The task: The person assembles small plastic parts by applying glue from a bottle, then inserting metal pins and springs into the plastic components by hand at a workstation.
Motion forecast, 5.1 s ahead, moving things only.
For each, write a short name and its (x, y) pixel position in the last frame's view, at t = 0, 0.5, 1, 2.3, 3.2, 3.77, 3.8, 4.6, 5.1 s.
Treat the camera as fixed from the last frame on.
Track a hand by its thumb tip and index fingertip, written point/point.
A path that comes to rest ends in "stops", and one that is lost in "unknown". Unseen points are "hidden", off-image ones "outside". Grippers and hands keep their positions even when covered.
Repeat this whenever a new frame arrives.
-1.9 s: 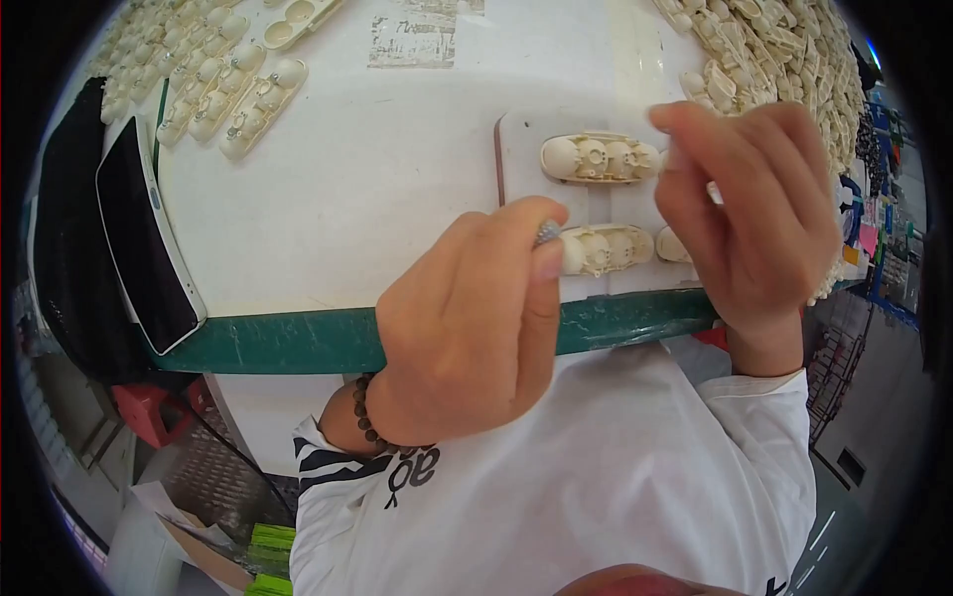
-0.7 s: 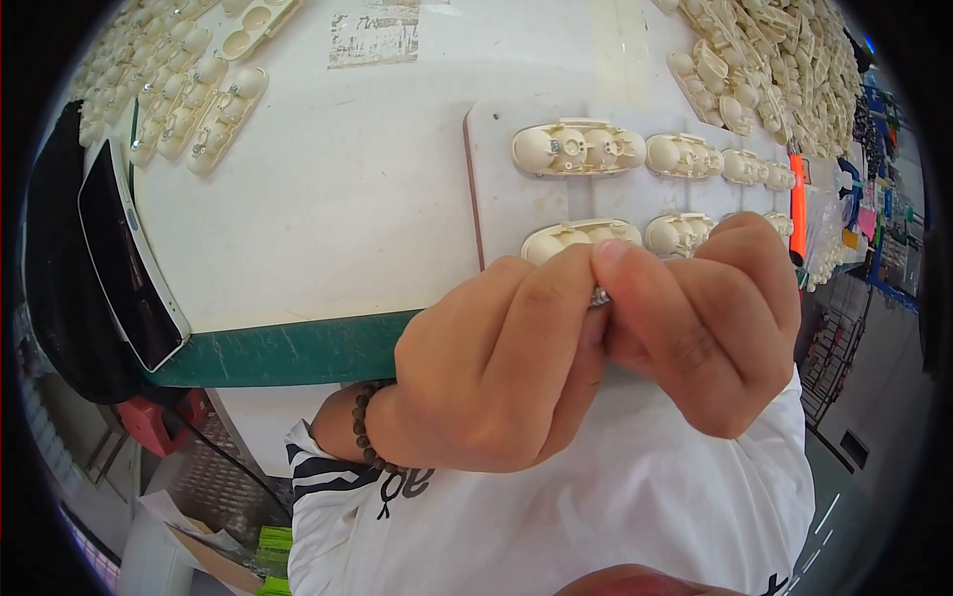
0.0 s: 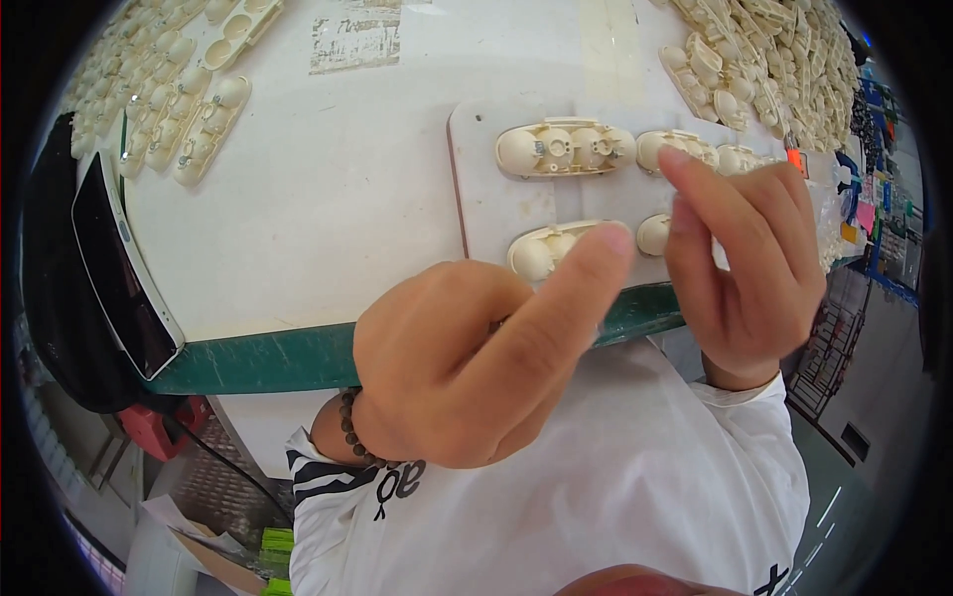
strip of small silver metal parts: (567, 292) (553, 295) (582, 321) hidden (539, 276) (667, 136) (663, 132) (693, 208) (707, 260)
left hand: (550, 315)/(569, 249) (529, 288)/(543, 218) (547, 318)/(564, 255) (551, 323)/(582, 263) (526, 269)/(549, 203) (630, 154)/(617, 146) (633, 152)/(617, 145) (676, 286)/(684, 278) (705, 281)/(713, 258)
right hand: (688, 206)/(678, 151) (646, 159)/(659, 78) (600, 303)/(599, 266) (702, 200)/(702, 160) (694, 177)/(654, 131) (682, 168)/(684, 92) (681, 166)/(684, 91) (711, 272)/(751, 238) (709, 251)/(753, 233)

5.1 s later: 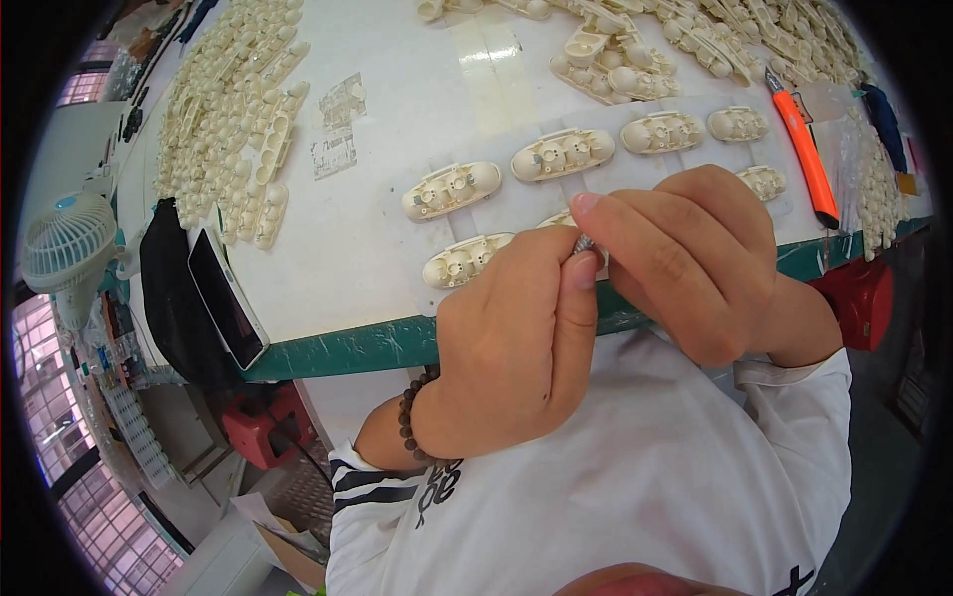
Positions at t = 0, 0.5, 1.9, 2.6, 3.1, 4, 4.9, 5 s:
strip of small silver metal parts: (584, 243) (601, 301) (624, 275) (640, 282) (631, 281) (645, 288) (649, 284) (658, 280)
left hand: (585, 264)/(588, 239) (585, 308)/(589, 297) (621, 285)/(622, 267) (637, 290)/(631, 272) (635, 286)/(636, 268) (642, 295)/(652, 273) stops
right hand: (626, 235)/(598, 201) (633, 136)/(606, 120) (654, 280)/(637, 238) (685, 250)/(658, 197) (667, 285)/(648, 246) (677, 290)/(655, 249) (753, 137)/(744, 105) (728, 225)/(719, 172)

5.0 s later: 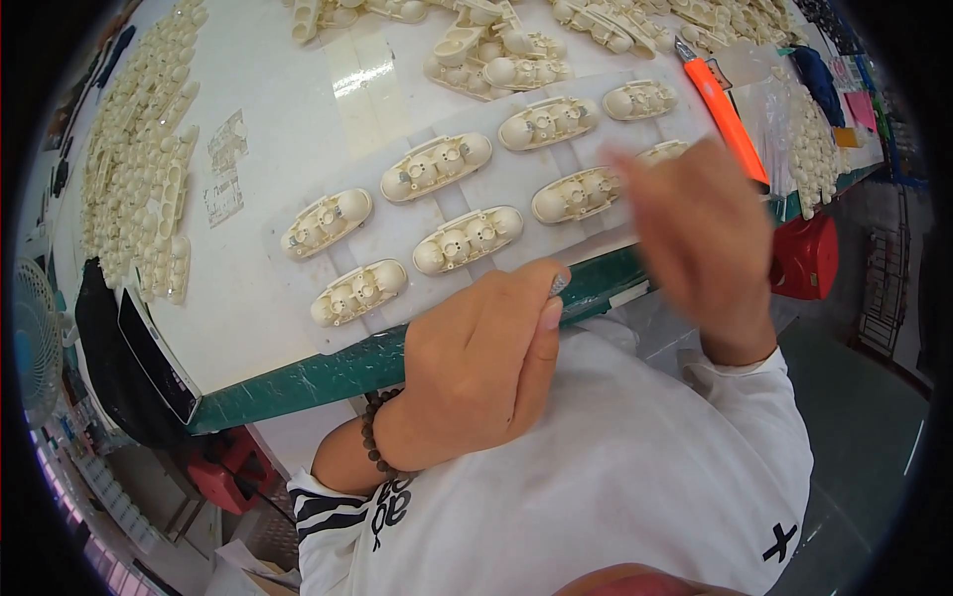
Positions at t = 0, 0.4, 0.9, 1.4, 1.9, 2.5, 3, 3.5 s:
strip of small silver metal parts: (558, 283) (559, 287) (561, 292) (576, 326) (436, 356) (367, 364) (395, 367) (391, 358)
left hand: (545, 304)/(549, 276) (554, 299)/(558, 263) (560, 306)/(562, 281) (562, 329)/(574, 290) (439, 359)/(440, 343) (364, 374)/(363, 368) (392, 373)/(383, 359) (379, 371)/(397, 357)
right hand: (637, 211)/(618, 155) (596, 297)/(569, 249) (589, 291)/(577, 252) (699, 95)/(693, 72) (471, 333)/(425, 314) (410, 286)/(336, 269) (451, 347)/(371, 341) (465, 260)/(400, 242)

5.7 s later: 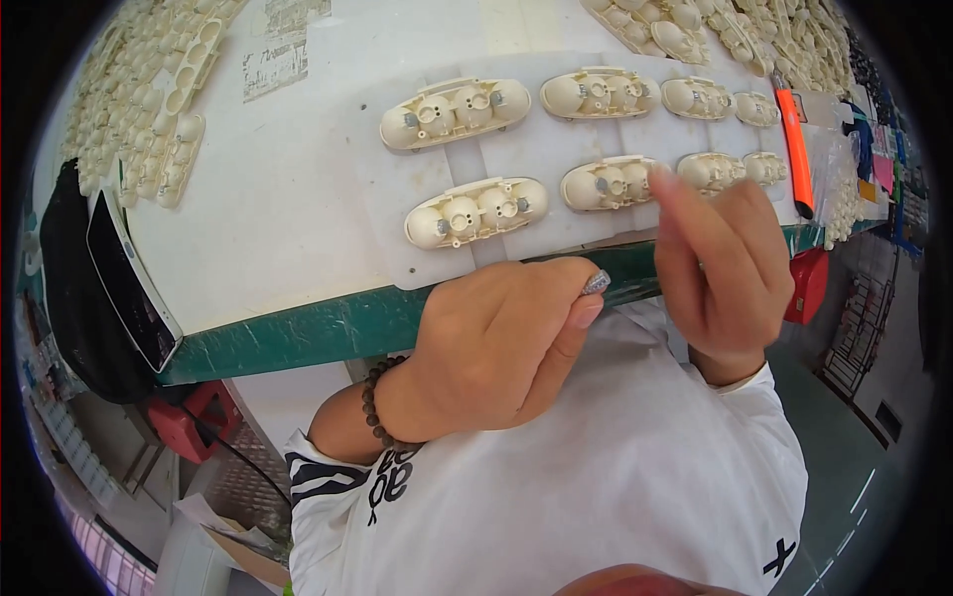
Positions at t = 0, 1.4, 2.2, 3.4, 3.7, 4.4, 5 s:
strip of small silver metal parts: (596, 282) (620, 279) (642, 284) (659, 280) (653, 276) (655, 273) hidden
left hand: (588, 295)/(585, 273) (614, 293)/(614, 275) (633, 292)/(634, 274) (655, 292)/(653, 276) stops
right hand: (662, 228)/(660, 171) (680, 195)/(691, 157) (646, 283)/(658, 250) (659, 290)/(677, 249) (681, 271)/(696, 230) (661, 275)/(684, 245) (655, 297)/(666, 262)

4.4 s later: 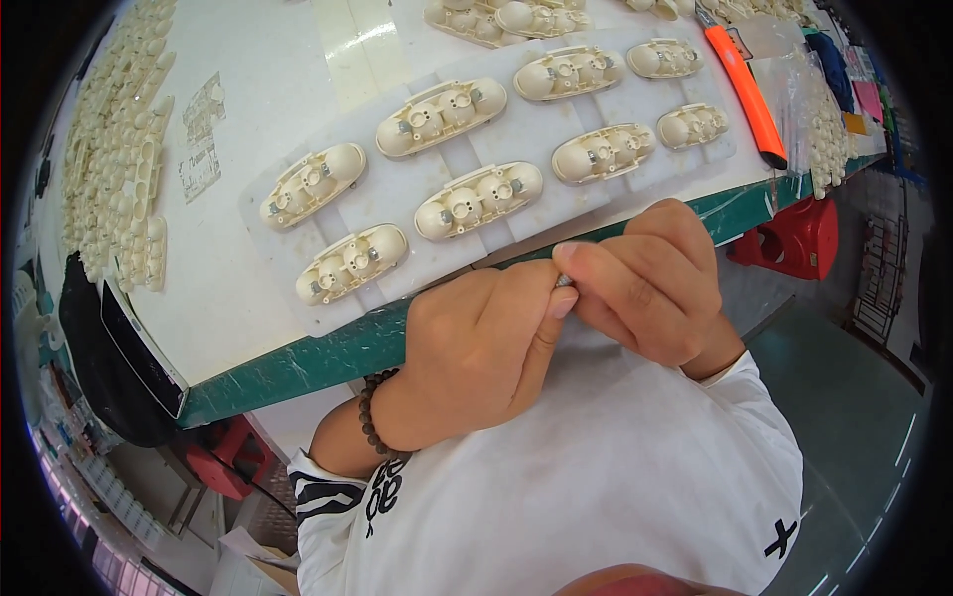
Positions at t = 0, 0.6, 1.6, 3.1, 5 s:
strip of small silver metal parts: (563, 279) hidden (646, 254) (617, 247) hidden
left hand: (566, 295)/(558, 283) (568, 299)/(561, 283) (627, 270)/(645, 231) (605, 264)/(619, 222) (585, 284)/(611, 250)
right hand: (578, 278)/(577, 245) (581, 300)/(560, 268) (693, 192)/(705, 143) (646, 249)/(649, 215) (702, 258)/(715, 257)

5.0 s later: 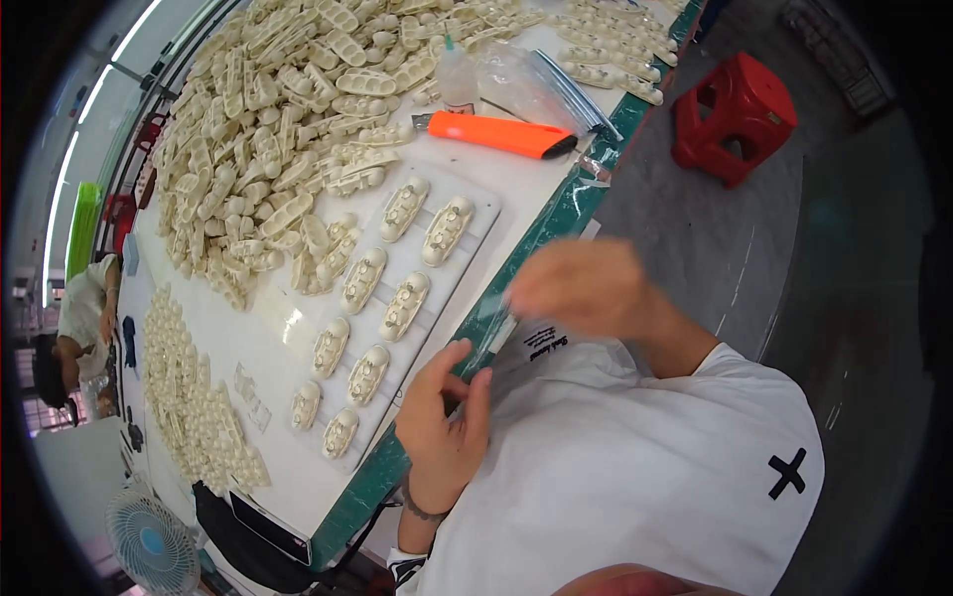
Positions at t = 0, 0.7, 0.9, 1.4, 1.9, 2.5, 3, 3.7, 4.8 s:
cream plastic pod shell: (305, 405) (305, 405) (305, 405) (305, 411) (309, 414) (275, 472) (265, 478) hidden hidden
cream plastic pod shell: (340, 434) (340, 434) (340, 434) (341, 434) (342, 435) (297, 472) (279, 472) hidden hidden
cream plastic pod shell: (331, 346) (331, 346) (331, 346) (337, 341) (345, 360) (239, 378) hidden hidden hidden
cream plastic pod shell: (368, 374) (368, 374) (368, 374) (380, 363) (377, 376) (257, 389) (248, 403) hidden hidden
cream plastic pod shell: (404, 305) (404, 305) (404, 305) (404, 305) (404, 305) (404, 305) (404, 305) (404, 305) (265, 431)
cream plastic pod shell: (404, 209) (404, 209) (404, 209) (404, 209) (404, 209) hidden hidden (406, 208) (248, 293)
cream plastic pod shell: (447, 229) (447, 229) (447, 229) (447, 229) (447, 229) hidden hidden (452, 228) (281, 314)
left hand: (481, 375)/(466, 349) (364, 434)/(325, 418) (363, 439)/(321, 414) (363, 437)/(331, 418) (368, 439)/(338, 415) (317, 470)/(297, 469) (299, 472)/(277, 469) (369, 414)/(337, 388) (283, 428)/(265, 438)
right hand: (540, 298)/(528, 298) (560, 179)/(562, 164) (425, 309)/(389, 296) (414, 363)/(363, 347) (410, 374)/(375, 355) (275, 387)/(257, 365) (259, 403)/(242, 393) (468, 211)/(412, 203) (306, 296)/(267, 287)

